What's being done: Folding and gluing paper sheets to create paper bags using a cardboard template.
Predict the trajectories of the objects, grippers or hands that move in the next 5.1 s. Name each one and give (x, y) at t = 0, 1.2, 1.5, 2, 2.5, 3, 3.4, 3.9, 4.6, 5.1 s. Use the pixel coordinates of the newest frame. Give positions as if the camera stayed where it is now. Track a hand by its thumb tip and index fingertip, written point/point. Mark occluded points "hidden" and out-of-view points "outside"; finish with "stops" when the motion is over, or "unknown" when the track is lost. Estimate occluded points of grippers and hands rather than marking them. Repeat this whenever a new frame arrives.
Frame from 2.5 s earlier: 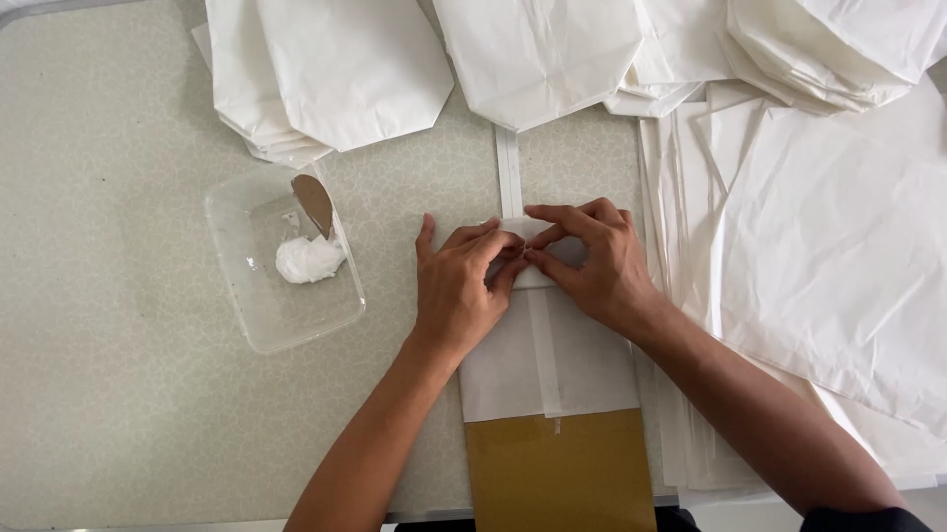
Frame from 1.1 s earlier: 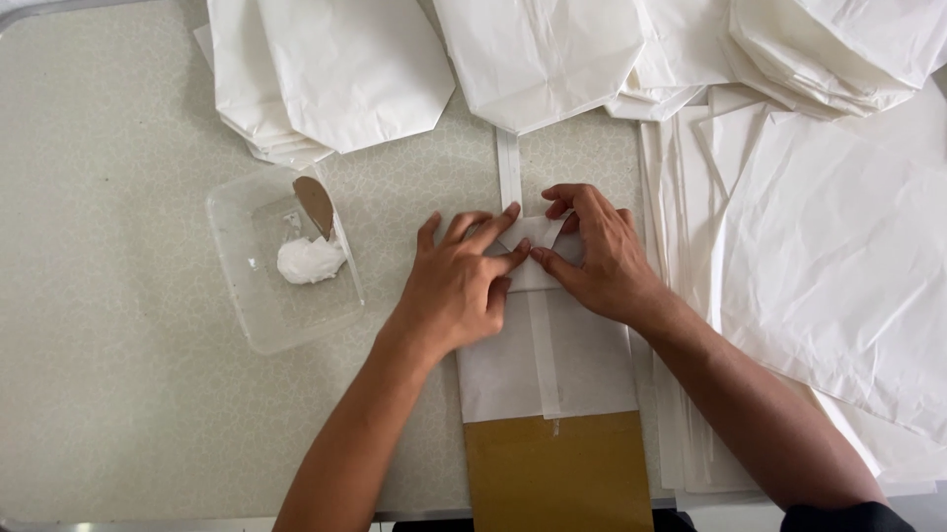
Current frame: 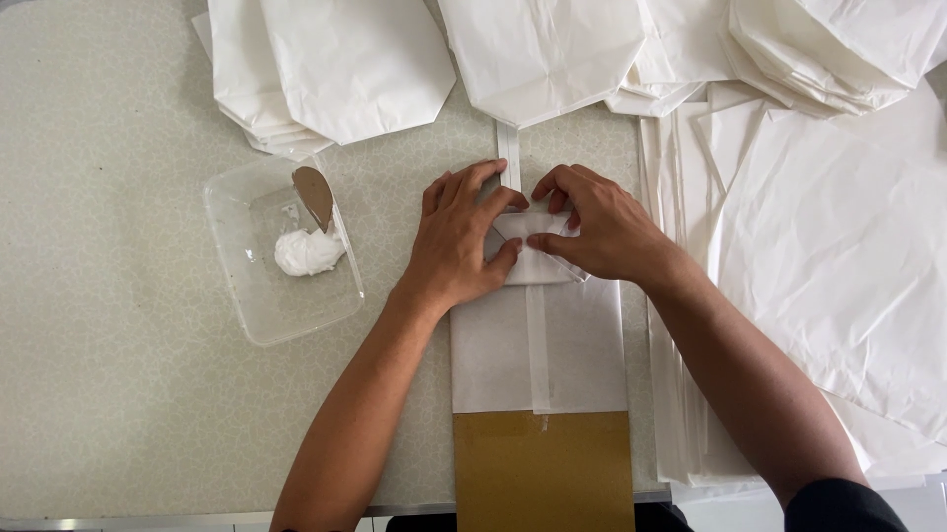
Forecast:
white paper bag: (537, 319) (539, 320) (536, 323) (541, 318) (544, 313) (554, 321) (557, 317) (561, 309) stops
brown cardboard template: (542, 437) (543, 440) (527, 443) (533, 441) (545, 440) (566, 445) (562, 441) (568, 436) stops
left hand: (514, 247)/(520, 210) (516, 273)/(520, 217) (523, 278)/(519, 203) (522, 267)/(502, 227) (520, 212)/(522, 209) (534, 210)/(540, 209) (549, 258)/(539, 223) (544, 281)/(533, 214) (532, 256)/(548, 203) (561, 239)/(556, 226)
right hand: (533, 243)/(535, 202) (532, 256)/(539, 213) (543, 263)/(551, 223) (544, 221)/(540, 212) (556, 203)/(559, 207) (553, 211)/(551, 220) (555, 248)/(560, 219) (552, 249)/(563, 194) (555, 248)/(567, 190) (556, 235)/(565, 185)

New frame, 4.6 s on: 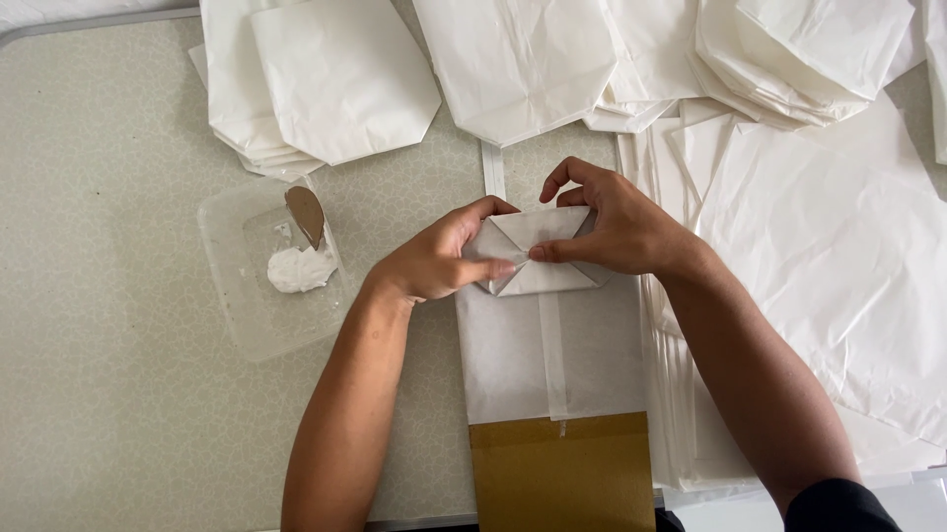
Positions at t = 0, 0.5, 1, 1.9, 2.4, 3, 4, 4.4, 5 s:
white paper bag: (552, 318) (548, 318) (543, 325) (452, 156) (492, 156) (528, 210) (518, 204) (522, 220) (549, 224)
brown cardboard template: (561, 442) (557, 442) (550, 449) (612, 244) (653, 91) (657, 136) (592, 93) (830, 230) (613, 371)
left hand: (515, 267)/(529, 217) (541, 250)/(536, 238) (531, 260)/(531, 233) (330, 148)/(306, 125) (434, 246)/(413, 210) (491, 238)/(412, 222) (463, 288)/(449, 228) (399, 206)/(389, 167) (545, 113)/(561, 103)
right hand: (537, 260)/(547, 204) (538, 247)/(546, 199) (538, 272)/(534, 203) (649, 213)/(670, 150) (761, 83)/(792, 57) (806, 72)/(802, 61) (594, 174)/(625, 94) (587, 181)/(638, 78) (590, 89)/(595, 116)

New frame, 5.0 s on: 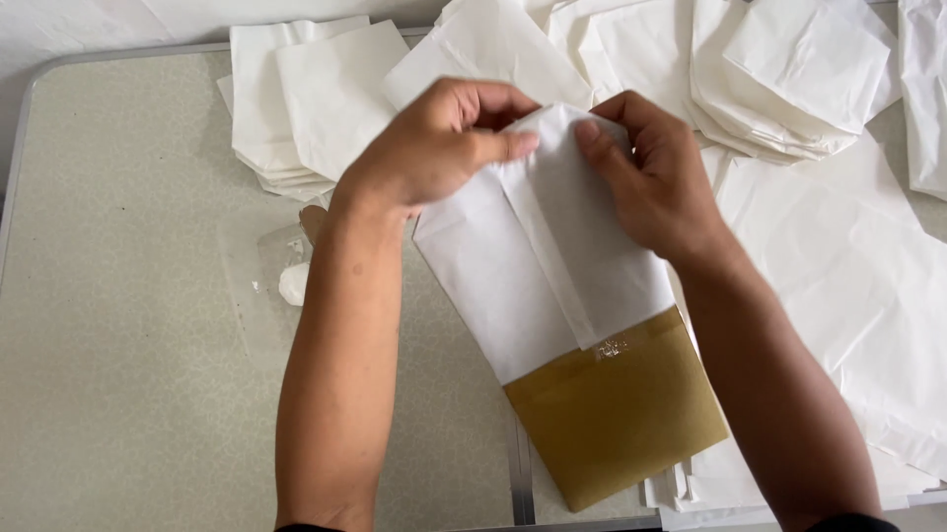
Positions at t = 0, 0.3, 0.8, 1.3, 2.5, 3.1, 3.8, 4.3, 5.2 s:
white paper bag: (545, 244) (541, 273) (548, 306) (544, 322) (543, 315) (549, 307) (544, 303) (538, 323) (549, 328)
brown cardboard template: (604, 384) (566, 414) (566, 433) (563, 440) (553, 444) (554, 433) (552, 431) (551, 446) (557, 449)
left hand: (540, 143)/(556, 134) (515, 167)/(521, 168) (525, 226)/(523, 228) (524, 236)/(518, 238) (527, 226)/(528, 225) (509, 226)/(512, 217) (500, 223)/(505, 218) (526, 238)/(532, 238) (520, 252)/(506, 212)
right hand: (582, 122)/(588, 147) (591, 157)/(588, 180) (538, 212)/(539, 220) (531, 226)/(536, 236) (555, 214)/(571, 229) (560, 211)/(570, 220) (589, 251)/(587, 239) (542, 226)/(548, 229) (547, 221)/(552, 242)

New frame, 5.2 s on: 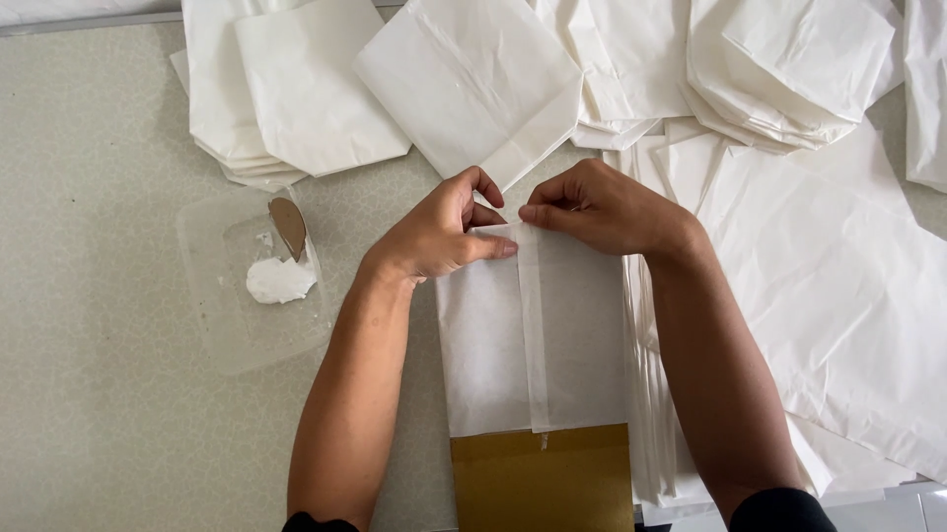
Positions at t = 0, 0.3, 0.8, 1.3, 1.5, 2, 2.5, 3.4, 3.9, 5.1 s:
white paper bag: (534, 328) (535, 327) (534, 327) (530, 329) (530, 328) (531, 329) (532, 328) (515, 344) (513, 335) (528, 318)
left hand: (504, 249)/(490, 205) (511, 249)/(489, 197) (514, 253)/(499, 203) (509, 257)/(504, 202) (508, 257)/(504, 201) (508, 254)/(505, 195) (511, 257)/(509, 188) (518, 251)/(507, 228) (491, 245)/(493, 220) (496, 251)/(494, 234)
right hand: (533, 216)/(538, 237) (526, 214)/(534, 233) (519, 227)/(532, 226) (515, 217)/(524, 216) (518, 220)/(535, 210) (516, 189)/(515, 211) (509, 205)/(498, 199) (526, 240)/(531, 237) (540, 227)/(545, 232) (534, 242)/(528, 231)

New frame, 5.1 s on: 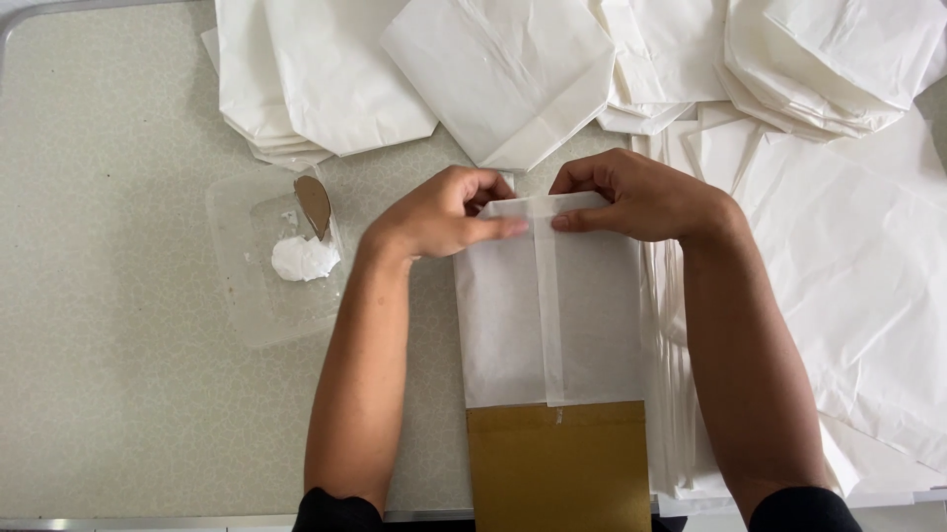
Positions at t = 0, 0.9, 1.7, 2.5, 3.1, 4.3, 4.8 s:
white paper bag: (549, 301) (424, 152) (490, 294) (543, 261) (541, 288) (553, 344) (502, 346)
brown cardboard template: (556, 433) (585, 266) (670, 210) (653, 123) (580, 118) (627, 157) hidden
left hand: (519, 233)/(517, 216) (289, 81)/(291, 105) (453, 278)/(484, 222) (499, 313)/(502, 255) (539, 382)/(529, 369) (528, 449)/(512, 414) (467, 441)/(460, 406)
right hand: (557, 224)/(551, 214) (640, 256)/(637, 184) (751, 85)/(758, 52) (767, 37)/(779, 67) (654, 3)/(699, 50) outside/(782, 2) unknown

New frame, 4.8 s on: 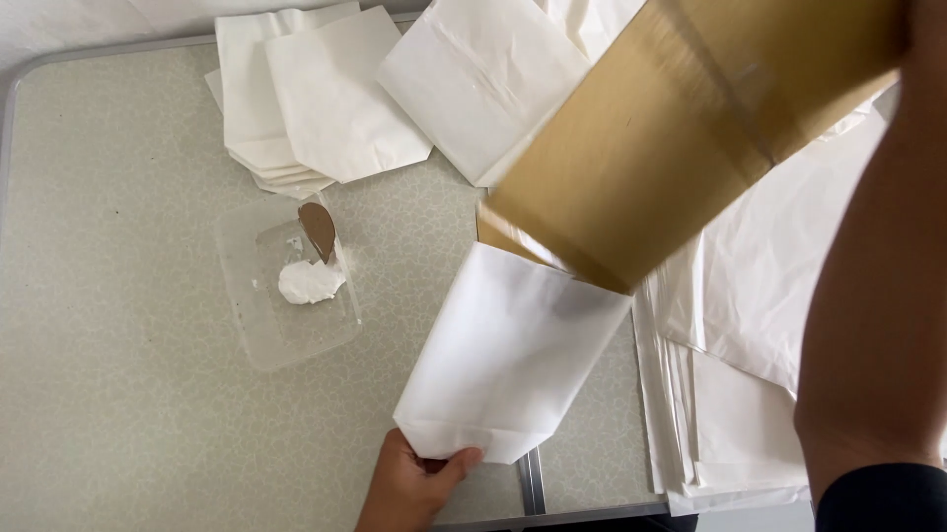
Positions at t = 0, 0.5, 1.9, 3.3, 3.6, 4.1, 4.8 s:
white paper bag: (507, 355) (320, 189) (581, 189) (517, 105) (544, 100) (517, 99) (526, 65)
left hand: (480, 450)/(470, 417) (393, 338)/(342, 278) (499, 226)/(493, 213) (434, 166)/(419, 147) (428, 137)/(418, 188) (462, 155)/(453, 140) (485, 176)/(446, 146)

